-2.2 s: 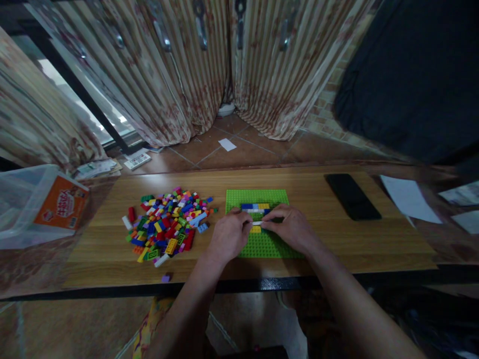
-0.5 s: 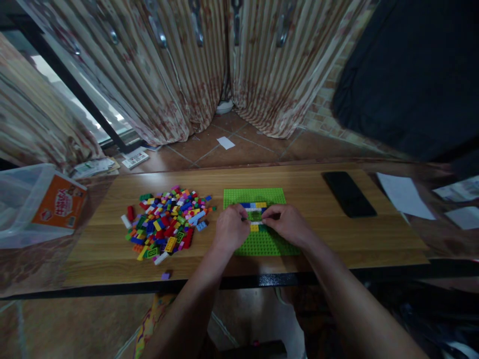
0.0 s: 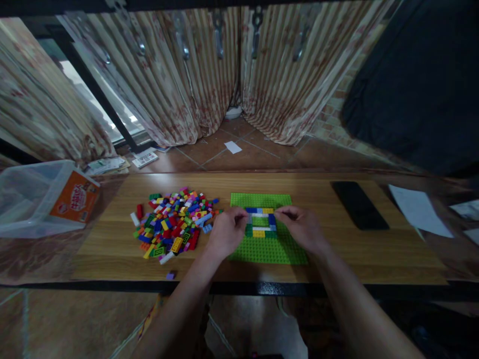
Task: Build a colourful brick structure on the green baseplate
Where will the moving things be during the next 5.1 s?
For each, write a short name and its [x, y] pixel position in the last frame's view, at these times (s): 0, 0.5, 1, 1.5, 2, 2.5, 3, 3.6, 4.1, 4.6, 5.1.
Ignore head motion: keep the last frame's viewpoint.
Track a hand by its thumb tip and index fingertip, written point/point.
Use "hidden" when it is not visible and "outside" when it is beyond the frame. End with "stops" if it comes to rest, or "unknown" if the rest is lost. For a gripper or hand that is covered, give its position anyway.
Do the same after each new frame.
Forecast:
yellow brick: [177, 244] [177, 244] [177, 244] [174, 250] [214, 227] [256, 203] [258, 216] [254, 219] stops
left hand: [244, 218]/[250, 221] [251, 209]/[259, 207] [247, 213]/[260, 212] [246, 213]/[257, 213] [212, 198]/[219, 197] [231, 212]/[236, 210] [244, 223]/[248, 219] [245, 226]/[252, 222] [245, 226]/[252, 225] stops

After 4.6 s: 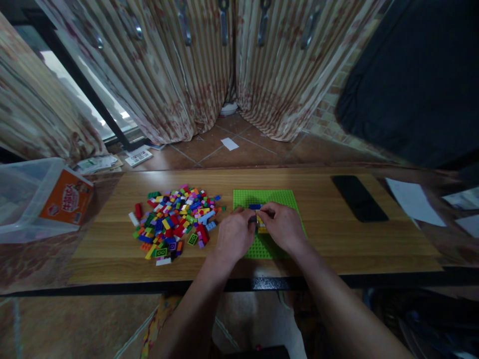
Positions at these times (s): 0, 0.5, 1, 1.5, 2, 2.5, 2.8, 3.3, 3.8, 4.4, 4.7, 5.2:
left hand: [251, 223]/[258, 221] [253, 222]/[257, 224] [250, 220]/[257, 222] [248, 221]/[255, 221] [249, 221]/[255, 220] [249, 222]/[255, 220] [249, 222]/[255, 220] [249, 219]/[253, 215] [253, 218]/[250, 210] [252, 219]/[249, 210] [252, 217]/[251, 210] [252, 211]/[249, 210]
right hand: [260, 211]/[258, 214] [261, 210]/[258, 213] [259, 220]/[255, 215] [262, 221]/[257, 215] [260, 221]/[257, 217] [260, 220]/[258, 217] [258, 222]/[256, 218] [270, 210]/[267, 209] [265, 215]/[264, 217] [264, 215]/[262, 217] [264, 211]/[263, 214] [263, 210]/[263, 213]

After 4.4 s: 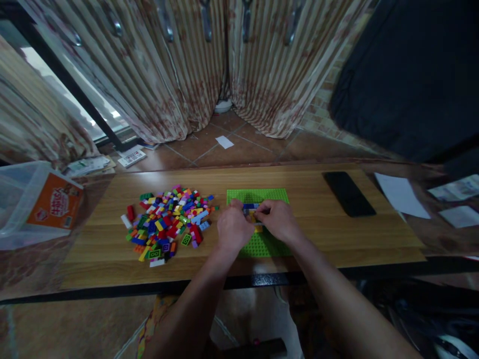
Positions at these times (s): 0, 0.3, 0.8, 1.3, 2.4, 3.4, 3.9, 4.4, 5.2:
left hand: [245, 218]/[242, 209] [245, 216]/[244, 209] [245, 211]/[242, 209] [245, 212]/[242, 209] [250, 219]/[243, 207] [209, 190]/[216, 178] [188, 189]/[196, 174] [193, 190]/[201, 181] [260, 214]/[259, 208]

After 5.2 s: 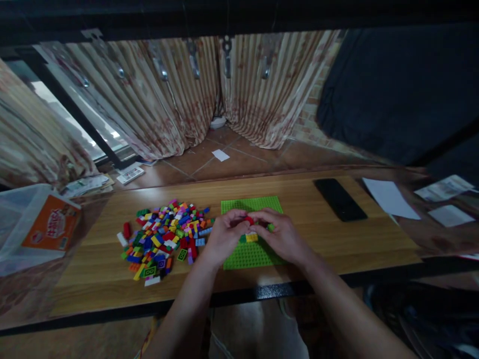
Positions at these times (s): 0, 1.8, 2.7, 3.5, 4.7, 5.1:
left hand: [253, 224]/[252, 218] [280, 322]/[281, 299] [245, 223]/[241, 210] [245, 223]/[238, 208] [267, 237]/[252, 219] [276, 247]/[251, 221]
right hand: [251, 227]/[245, 220] [257, 219]/[255, 214] [257, 221]/[259, 221] [256, 222]/[257, 221] [262, 212]/[262, 216] [262, 213]/[264, 217]

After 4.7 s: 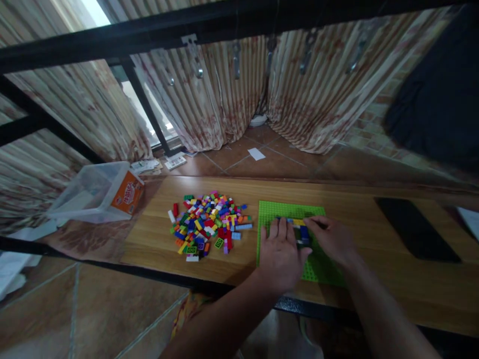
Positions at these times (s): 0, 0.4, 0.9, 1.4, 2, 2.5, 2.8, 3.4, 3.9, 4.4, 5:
dark blue brick: hidden hidden hidden hidden hidden hidden hidden hidden hidden [168, 235] [263, 224]
left hand: [310, 247]/[293, 224] [318, 261]/[291, 226] [319, 266]/[292, 227] [317, 263]/[292, 226] [314, 259]/[295, 227] [311, 258]/[298, 228] [309, 256]/[300, 236] [207, 205]/[207, 198] [182, 242]/[177, 231] [181, 232]/[174, 223] [264, 232]/[263, 211]

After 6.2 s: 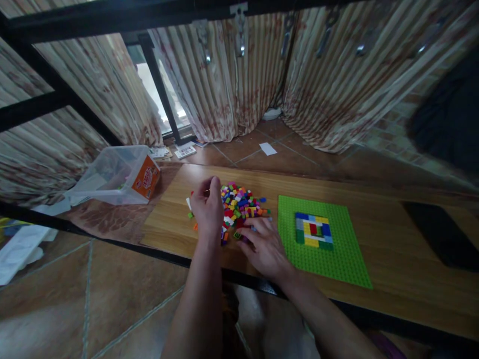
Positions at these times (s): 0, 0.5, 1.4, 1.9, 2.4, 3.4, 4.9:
dark blue brick: hidden [225, 187] [281, 216] [281, 217] [281, 216] [261, 207] hidden
lime green brick: [238, 235] [244, 224] [320, 224] [324, 226] [333, 220] [346, 219] hidden
left hand: [218, 179]/[221, 180] [235, 188]/[227, 181] [282, 222]/[288, 215] [283, 221]/[287, 215] [283, 222]/[288, 216] [261, 215]/[268, 204] [241, 229]/[247, 215]
right hand: [240, 241]/[237, 234] [245, 228]/[242, 227] [324, 225]/[315, 220] [326, 226]/[320, 222] [322, 220]/[329, 216] [339, 216]/[334, 213] [251, 240]/[253, 242]

